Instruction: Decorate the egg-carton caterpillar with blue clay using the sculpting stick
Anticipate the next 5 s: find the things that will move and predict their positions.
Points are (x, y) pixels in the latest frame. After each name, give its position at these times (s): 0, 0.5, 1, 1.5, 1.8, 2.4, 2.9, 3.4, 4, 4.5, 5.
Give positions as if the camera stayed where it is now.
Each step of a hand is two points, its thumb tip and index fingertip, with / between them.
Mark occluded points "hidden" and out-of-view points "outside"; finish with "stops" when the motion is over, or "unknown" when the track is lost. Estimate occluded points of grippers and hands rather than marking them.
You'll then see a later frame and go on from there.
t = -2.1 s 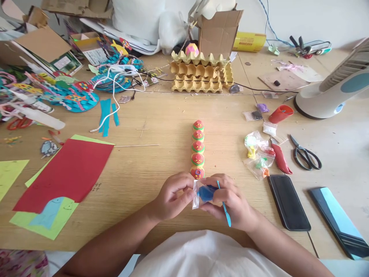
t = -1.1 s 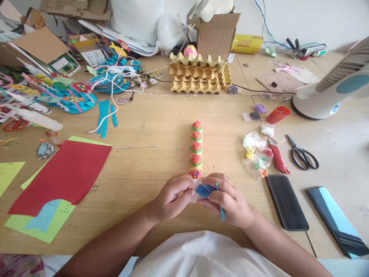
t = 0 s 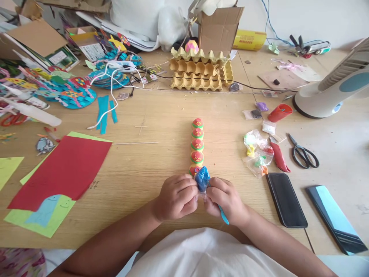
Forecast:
small plastic bag of blue clay: (202, 180) (206, 186) (208, 185) (209, 186) (208, 186) (207, 185) (206, 184) (207, 185) (206, 186) (206, 178) (210, 186)
blue sculpting stick: (220, 209) (219, 191) (226, 194) (226, 196) (225, 196) (224, 195) (224, 194) (223, 196) (221, 198) (223, 188) (224, 192)
small piece of blue clay: hidden hidden hidden hidden hidden hidden hidden hidden hidden (191, 164) (197, 171)
left hand: (194, 194)/(199, 197) (194, 186)/(191, 196) (194, 184)/(193, 182) (196, 185)/(200, 184) (197, 186)/(199, 185) (195, 184)/(197, 185) (194, 180)/(198, 182) (199, 186)/(202, 183) (195, 181)/(197, 184) (188, 176)/(191, 164) (196, 185)/(197, 171)
right hand: (206, 195)/(208, 203) (198, 200)/(202, 174) (203, 199)/(201, 180) (203, 200)/(202, 180) (202, 200)/(200, 180) (201, 199)/(200, 182) (201, 198)/(200, 180) (200, 199)/(200, 180) (198, 197)/(198, 179) (205, 185)/(204, 174) (203, 188)/(202, 185)

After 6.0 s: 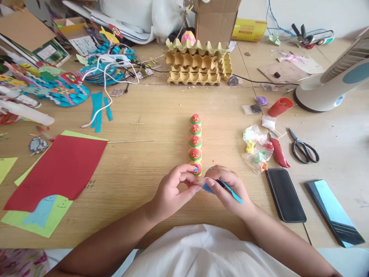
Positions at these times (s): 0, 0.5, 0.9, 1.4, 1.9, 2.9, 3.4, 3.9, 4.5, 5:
small plastic bag of blue clay: (208, 185) (224, 165) (229, 162) stops
blue sculpting stick: (228, 189) (232, 164) (226, 193) (229, 193) (227, 183) (228, 188) (226, 186) (225, 189) (221, 189) (224, 182)
small piece of blue clay: (195, 170) (198, 169) (205, 181) hidden hidden hidden hidden hidden (201, 183) hidden
left hand: (198, 187)/(196, 171) (177, 168)/(196, 169) (181, 173)/(205, 183) (190, 190)/(205, 180) (185, 172)/(194, 171) (199, 189)/(213, 177) (198, 190)/(210, 175) (197, 188)/(208, 176) (198, 185)/(202, 182) (196, 184)/(205, 179)
right hand: (207, 180)/(205, 188) (223, 156)/(224, 151) (207, 184)/(203, 178) (211, 182)/(207, 183) (206, 174)/(208, 178) (208, 176)/(210, 188) (207, 174)/(209, 186) (203, 177)/(205, 186) (199, 184)/(199, 196) (203, 182)/(204, 186)

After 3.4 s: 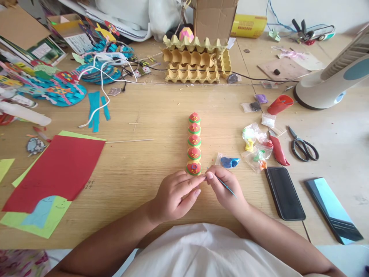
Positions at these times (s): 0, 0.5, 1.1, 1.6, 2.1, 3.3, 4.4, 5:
blue sculpting stick: (225, 185) (224, 188) (220, 189) (223, 181) (226, 180) (221, 186) (221, 196) (218, 186)
left hand: (197, 190)/(209, 175) (196, 187)/(207, 175) (197, 184)/(201, 181) (195, 184)/(203, 179) (191, 179)/(201, 174) (196, 182)/(200, 181) (198, 183)/(200, 179) (195, 182)/(202, 180)
right hand: (206, 173)/(208, 185) (202, 176)/(204, 185) (198, 184)/(198, 195) (202, 182)/(203, 185) (203, 177)/(203, 184) (199, 182)/(200, 191) (202, 188)/(196, 196) (202, 181)/(197, 187)

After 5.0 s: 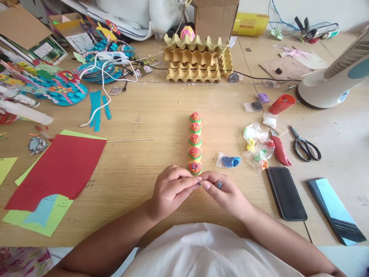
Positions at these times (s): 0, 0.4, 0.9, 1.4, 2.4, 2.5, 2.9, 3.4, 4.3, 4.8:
blue sculpting stick: (219, 185) (223, 179) (220, 189) (222, 182) (226, 176) stops
left hand: (196, 182)/(203, 179) (196, 182)/(203, 175) (201, 188)/(204, 181) (196, 182)/(203, 178) (192, 177)/(202, 172) (192, 177)/(201, 172) (192, 177)/(202, 172) (192, 179)/(202, 173) (193, 180)/(202, 173) (196, 184)/(203, 175)
right hand: (202, 181)/(198, 186) (202, 178)/(201, 183) (200, 182)/(199, 193) (198, 183)/(196, 190) (202, 177)/(199, 181) (202, 176)/(199, 183) (202, 176)/(199, 183) (203, 173)/(200, 183) (202, 177)/(200, 187) (200, 176)/(202, 189)

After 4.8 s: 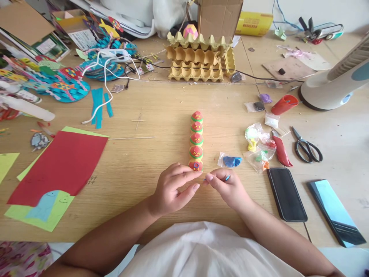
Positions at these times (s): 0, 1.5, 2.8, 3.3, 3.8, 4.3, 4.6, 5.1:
blue sculpting stick: (227, 178) (226, 181) (224, 182) (224, 182) (225, 179) (219, 178) (219, 178) (223, 177)
left hand: (197, 183)/(204, 174) (200, 183)/(203, 178) (198, 180)/(203, 179) (201, 186)/(202, 176) (197, 180)/(201, 180) (199, 184)/(202, 185) (199, 185)/(202, 186) (198, 182)/(202, 181)
right hand: (202, 175)/(203, 188) (202, 178)/(202, 190) (200, 181)/(199, 191) (201, 179)/(200, 187) (205, 176)/(202, 186) (202, 184)/(201, 188) stops

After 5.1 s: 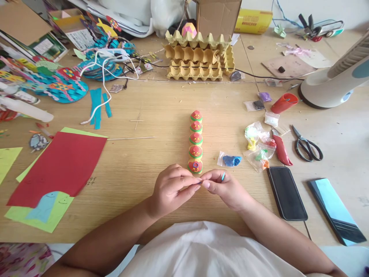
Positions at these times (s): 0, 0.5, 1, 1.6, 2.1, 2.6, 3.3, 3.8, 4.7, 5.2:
left hand: (198, 181)/(202, 181) (197, 179)/(201, 177) (197, 179)/(201, 177) (197, 179)/(199, 177) (198, 180)/(199, 175) (198, 181)/(201, 177) (198, 181)/(200, 178) (198, 181)/(202, 180) (198, 182)/(200, 176) (196, 179)/(197, 175)
right hand: (201, 182)/(198, 184) (201, 178)/(200, 182) (201, 179)/(198, 181) (203, 175)/(203, 180) (204, 176)/(202, 181) (201, 179)/(202, 185) (201, 180)/(200, 184) (200, 181)/(200, 189) (205, 177)/(204, 189) (202, 178)/(203, 188)

